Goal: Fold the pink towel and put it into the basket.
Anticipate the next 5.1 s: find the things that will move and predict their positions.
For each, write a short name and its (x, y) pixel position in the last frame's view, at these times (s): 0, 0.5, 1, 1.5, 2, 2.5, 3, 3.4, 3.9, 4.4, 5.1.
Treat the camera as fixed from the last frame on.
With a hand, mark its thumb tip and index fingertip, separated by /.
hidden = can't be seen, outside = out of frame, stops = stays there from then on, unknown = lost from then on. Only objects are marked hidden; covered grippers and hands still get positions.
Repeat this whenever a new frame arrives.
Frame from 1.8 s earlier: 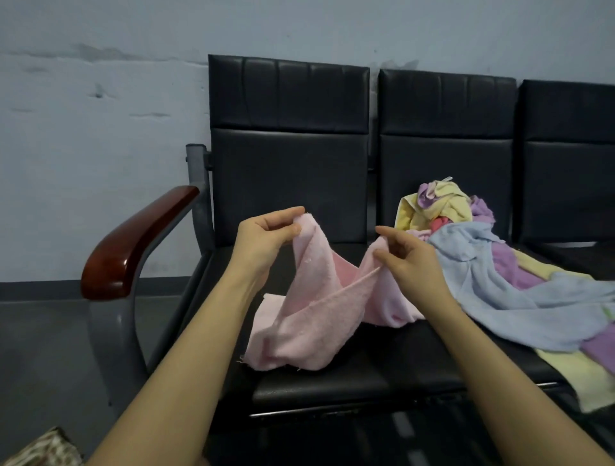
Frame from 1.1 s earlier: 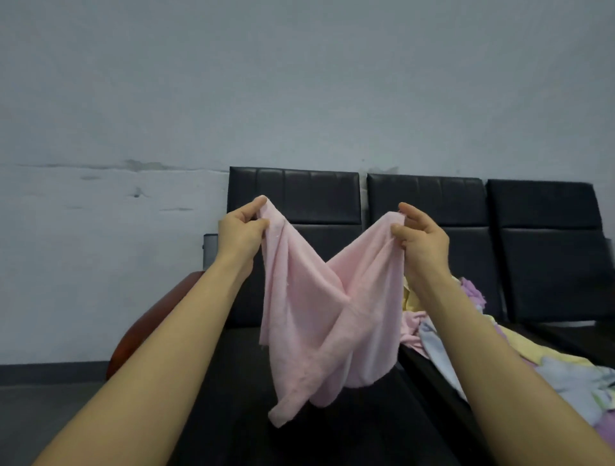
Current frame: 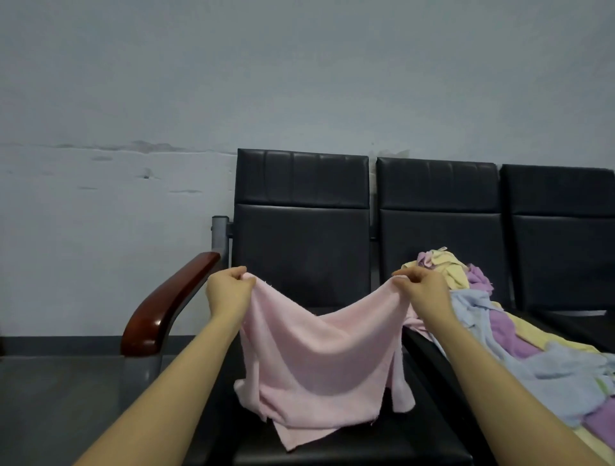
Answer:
pink towel: (322, 365) (318, 366) (303, 314) (305, 354) (319, 297) (323, 332) (318, 371) (317, 383) (310, 397) (315, 394) (302, 385)
left hand: (246, 278)/(243, 267) (237, 275)/(240, 275) (211, 208)/(219, 206) (218, 258)/(221, 265) (256, 220)/(258, 223) (255, 286)/(255, 290) (287, 336)/(283, 326) (306, 347)/(302, 334) (300, 334)/(296, 333) (299, 323)/(300, 321) (270, 300)/(272, 293)
right hand: (398, 280)/(390, 277) (396, 269)/(389, 268) (429, 192)/(421, 189) (413, 247)/(409, 258) (397, 214)/(392, 216) (383, 280)/(379, 284) (361, 334)/(360, 335) (340, 350)/(341, 337) (350, 340)/(346, 335) (364, 334)/(361, 334) (334, 326)/(331, 321)

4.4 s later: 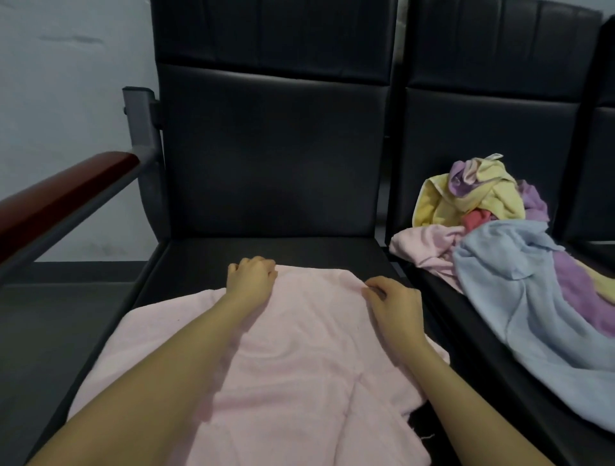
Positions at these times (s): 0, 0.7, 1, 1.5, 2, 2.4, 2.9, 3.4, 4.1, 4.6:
pink towel: (293, 370) (267, 400) (251, 414) (270, 416) (299, 416) (305, 417) (289, 426) (268, 414) outside (248, 404)
left hand: (272, 266)/(274, 262) (207, 249)/(214, 234) (188, 316)/(199, 301) (276, 343)/(283, 329) (302, 366)/(301, 369) (308, 384)/(308, 380) (293, 402)/(295, 396) (263, 452)/(263, 442) (159, 387)/(161, 378) (101, 301)/(113, 293)
right hand: (369, 287)/(364, 286) (328, 296)/(323, 287) (297, 356)/(294, 358) (301, 385)/(320, 333) (342, 385)/(343, 357) (351, 395)/(355, 365) (341, 383)/(332, 360) (290, 407)/(289, 390) (316, 384)/(299, 387) (320, 253)/(315, 248)

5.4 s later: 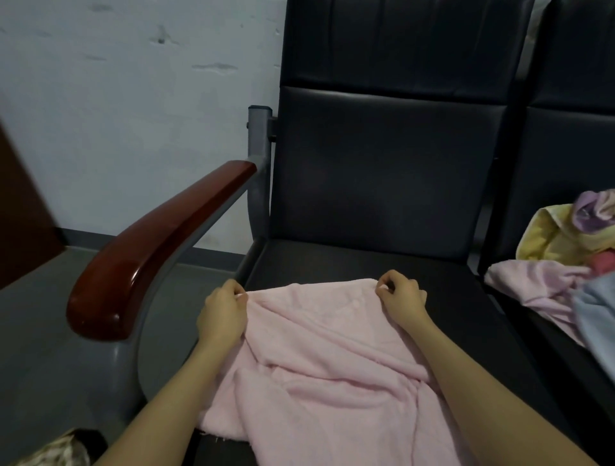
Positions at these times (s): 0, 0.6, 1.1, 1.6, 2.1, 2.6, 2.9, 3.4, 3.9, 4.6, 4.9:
pink towel: (322, 370) (368, 377) (471, 311) (500, 384) (511, 392) (533, 392) (495, 436) (437, 386) (461, 192) (407, 393) (406, 369)
left hand: (237, 292)/(241, 297) (283, 252)/(292, 251) (302, 155)/(313, 133) (300, 171)/(311, 137) (280, 144)/(273, 137) outside (212, 73)/(233, 74) (270, 171)/(276, 171) (298, 41)/(301, 48) (281, 290)/(278, 280) (290, 267)/(289, 258)
right hand: (382, 287)/(378, 287) (465, 267)/(464, 260) outside outside outside outside outside outside outside (589, 375)/(571, 354) (557, 333)/(537, 326)

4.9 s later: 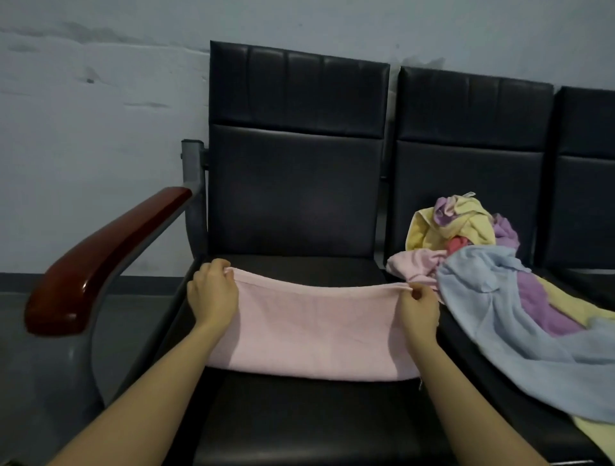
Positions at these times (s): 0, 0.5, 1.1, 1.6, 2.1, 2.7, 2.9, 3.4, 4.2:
pink towel: (317, 331) (308, 328) (304, 361) (290, 378) (264, 382) (340, 377) (343, 376) (335, 371) (320, 358)
left hand: (224, 268)/(224, 262) (261, 272)/(255, 260) (285, 345)/(278, 318) (217, 346)/(210, 332) (224, 312)/(231, 293) (352, 310)/(353, 292) (372, 324)/(370, 304) (314, 345)/(315, 334) (312, 376)/(308, 351)
right hand: (409, 289)/(401, 288) (364, 291)/(362, 278) (321, 347)/(316, 325) (306, 355)/(301, 342) (267, 365)/(265, 337) (376, 346)/(368, 336) (379, 331)/(377, 326) (371, 332)/(365, 314) (332, 349)/(324, 332)

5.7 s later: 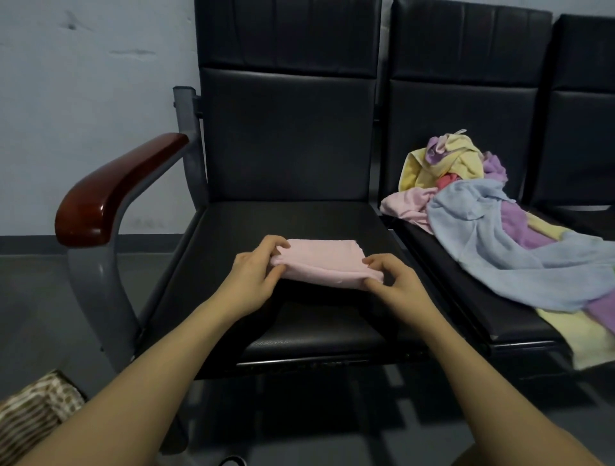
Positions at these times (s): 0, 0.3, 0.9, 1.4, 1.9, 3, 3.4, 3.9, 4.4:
pink towel: (324, 263) (324, 257) (326, 252) (318, 271) (313, 276) (238, 250) outside outside outside
left hand: (286, 266)/(290, 247) (285, 236)/(274, 213) (307, 227)/(305, 232) (304, 252)/(309, 245) (282, 256)/(281, 255) (206, 215)/(210, 192) outside outside outside
right hand: (365, 280)/(365, 277) (362, 246)/(362, 239) (348, 232)/(345, 223) (339, 251)/(331, 259) (340, 268)/(338, 250) (274, 246)/(259, 239) (51, 305)/(17, 293) outside outside

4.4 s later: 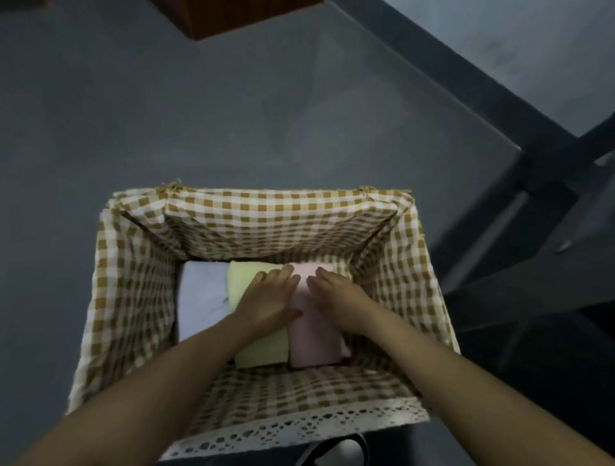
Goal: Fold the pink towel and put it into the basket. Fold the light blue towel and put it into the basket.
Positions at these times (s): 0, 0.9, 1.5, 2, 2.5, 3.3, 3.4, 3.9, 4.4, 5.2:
pink towel: (312, 322) (329, 391) hidden hidden hidden hidden hidden hidden hidden hidden
left hand: (301, 313)/(297, 276) (414, 209)/(420, 152) unknown
right hand: (316, 298)/(308, 270) (485, 235)/(465, 189) unknown

